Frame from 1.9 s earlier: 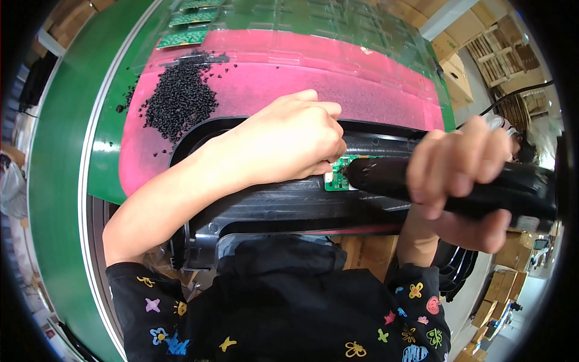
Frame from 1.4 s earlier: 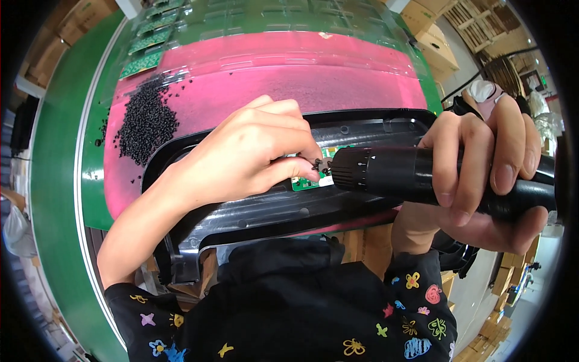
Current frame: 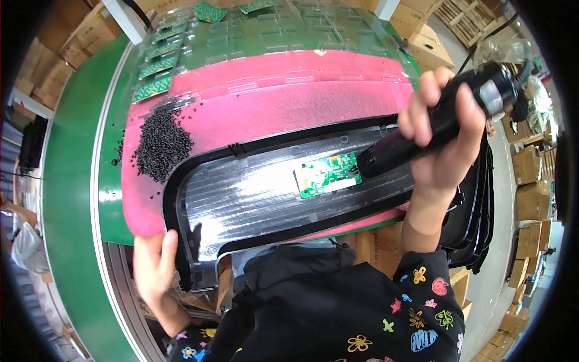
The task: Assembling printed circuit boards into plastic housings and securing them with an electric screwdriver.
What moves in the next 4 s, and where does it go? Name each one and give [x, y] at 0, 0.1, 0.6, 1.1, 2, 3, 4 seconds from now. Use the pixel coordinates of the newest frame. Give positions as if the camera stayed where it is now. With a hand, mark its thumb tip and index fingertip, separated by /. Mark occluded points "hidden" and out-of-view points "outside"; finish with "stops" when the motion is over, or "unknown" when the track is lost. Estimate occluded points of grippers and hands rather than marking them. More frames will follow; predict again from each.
black electric screwdriver: [439, 122] [434, 106] [398, 81] stops
black plastic housing: [289, 186] [295, 188] [311, 183] [272, 168] [60, 280] [82, 315] [82, 315]
black plastic housing: hidden hidden [496, 165] [496, 165] [496, 165] [468, 172] [291, 182]
green circuit board: [327, 175] [333, 176] [318, 177] [264, 177] [55, 280] hidden [39, 301]
left hand: [174, 230]/[165, 251] [185, 253]/[175, 267] [164, 279]/[200, 241] [143, 309]/[148, 268] [92, 309]/[86, 288] [158, 234]/[136, 204] [188, 239]/[185, 235]
right hand: [464, 98]/[436, 83] [462, 66]/[445, 63] [518, 181]/[516, 175] [480, 266]/[485, 265] unknown

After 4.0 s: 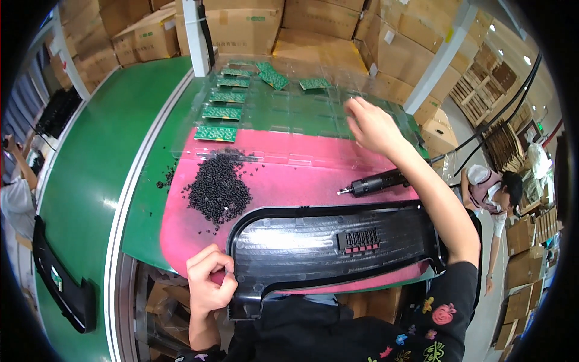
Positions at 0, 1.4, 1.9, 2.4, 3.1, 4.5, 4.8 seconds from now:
black electric screwdriver: [385, 181] [385, 181] [385, 181] [385, 181] [385, 181] [415, 190] [431, 220]
green circuit board: [315, 84] [315, 172] [370, 207] [360, 232] [350, 240] stops
left hand: [230, 275]/[229, 271] [234, 240]/[228, 206] [346, 222]/[353, 193] [329, 252]/[340, 219] [324, 262]/[331, 228] [341, 238]/[338, 227] [345, 245]/[344, 238]
right hand: [354, 122]/[355, 114] [336, 178]/[329, 161] [392, 218]/[407, 183] [381, 248]/[381, 217] [373, 253]/[371, 223] [446, 174]/[419, 142] [478, 215]/[452, 179]

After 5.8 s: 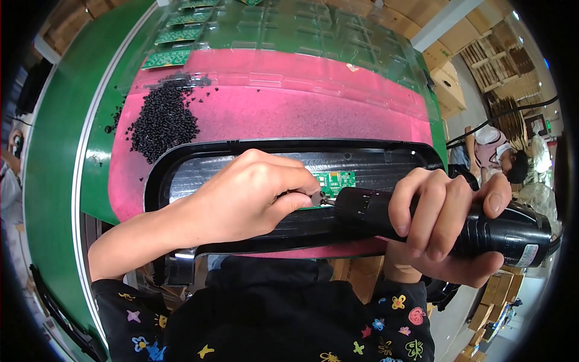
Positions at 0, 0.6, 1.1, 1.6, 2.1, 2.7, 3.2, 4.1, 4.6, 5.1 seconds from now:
black electric screwdriver: [439, 223] [439, 222] [458, 170] [448, 155] [448, 156] [450, 149] [449, 167] [437, 199] [436, 208] [460, 195]
left hand: [308, 204]/[312, 191] [305, 207]/[310, 195] [298, 213]/[297, 197] [295, 206]/[287, 196] [297, 205]/[286, 196] [291, 207]/[292, 196] [294, 205]/[296, 192] [307, 208]/[309, 192] [313, 207]/[316, 191] [308, 184]/[310, 177]
right hand: [493, 277]/[502, 202] [492, 271]/[492, 190] [497, 176]/[474, 129] [470, 156]/[438, 121] [468, 158]/[436, 121] [443, 155]/[418, 119] [474, 167]/[445, 122] [496, 201]/[479, 154] [486, 231]/[469, 165] [484, 203]/[460, 142]

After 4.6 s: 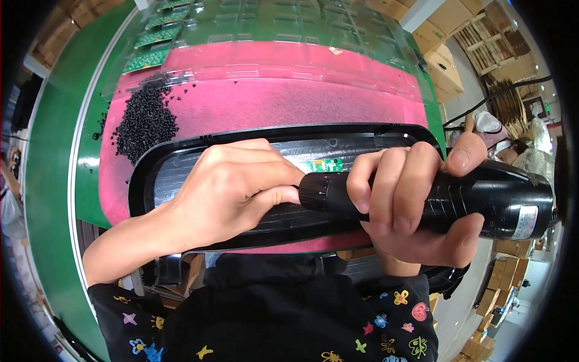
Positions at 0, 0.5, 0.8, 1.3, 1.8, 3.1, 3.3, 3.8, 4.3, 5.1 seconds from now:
black electric screwdriver: [427, 196] [456, 178] [453, 187] [448, 192] [448, 174] [446, 210] [441, 215] [409, 138] [395, 99] [422, 178]
left hand: [294, 200]/[294, 182] [287, 176]/[288, 168] [282, 200]/[285, 191] [271, 193]/[280, 188] [271, 194]/[280, 188] [287, 199]/[288, 185] [286, 196]/[286, 182] [265, 151]/[274, 135] [265, 147]/[253, 141] [280, 191]/[278, 157]
right hand: [488, 224]/[463, 143] [485, 190]/[451, 117] [460, 205]/[454, 140] [457, 217]/[443, 155] [443, 187]/[428, 140] [516, 274]/[512, 184] [512, 303]/[522, 197] [375, 153]/[345, 93] [307, 118]/[301, 78] [415, 248]/[368, 138]

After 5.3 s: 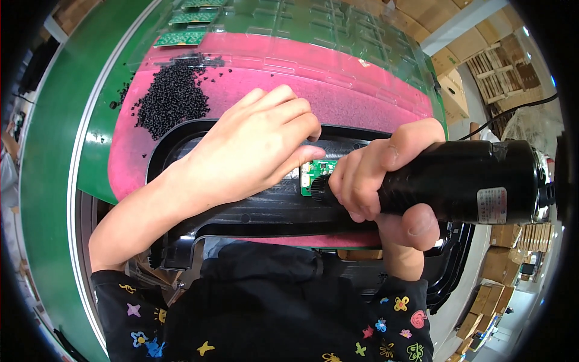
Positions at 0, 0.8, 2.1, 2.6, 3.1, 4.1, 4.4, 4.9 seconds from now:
black electric screwdriver: [434, 183] [391, 112] [387, 105] stops
black plastic housing: hidden hidden [396, 277] [388, 208] [323, 186] [303, 187] stops
green circuit board: hidden outside outside outside outside [288, 136] [343, 143] [330, 174]
left hand: [308, 154]/[309, 133] [153, 179]/[134, 189] unknown
right hand: [423, 214]/[393, 145] [416, 70]/[395, 75] [425, 261]/[422, 272] [407, 263]/[412, 260] [279, 11]/outside [315, 105]/[278, 86] [378, 176]/[387, 115] [360, 193]/[364, 155]

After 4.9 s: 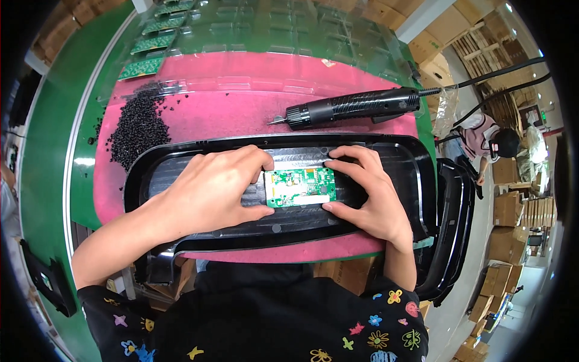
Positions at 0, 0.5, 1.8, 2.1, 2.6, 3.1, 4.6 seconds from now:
black electric screwdriver: [351, 108] [351, 108] [368, 65] [438, 183] [433, 244] [416, 259] [421, 142]
left hand: [262, 211]/[266, 167] [260, 209]/[268, 167] [137, 127]/[137, 121] [236, 173]/[238, 160] [276, 207]/[281, 189] [275, 207]/[276, 192] [273, 208]/[275, 197]
right hand: [332, 204]/[333, 165] [333, 210]/[330, 162] [440, 43]/[385, 11] [542, 205]/[523, 156] [516, 302]/[513, 230] [490, 331]/[493, 250] [439, 143]/[391, 116]

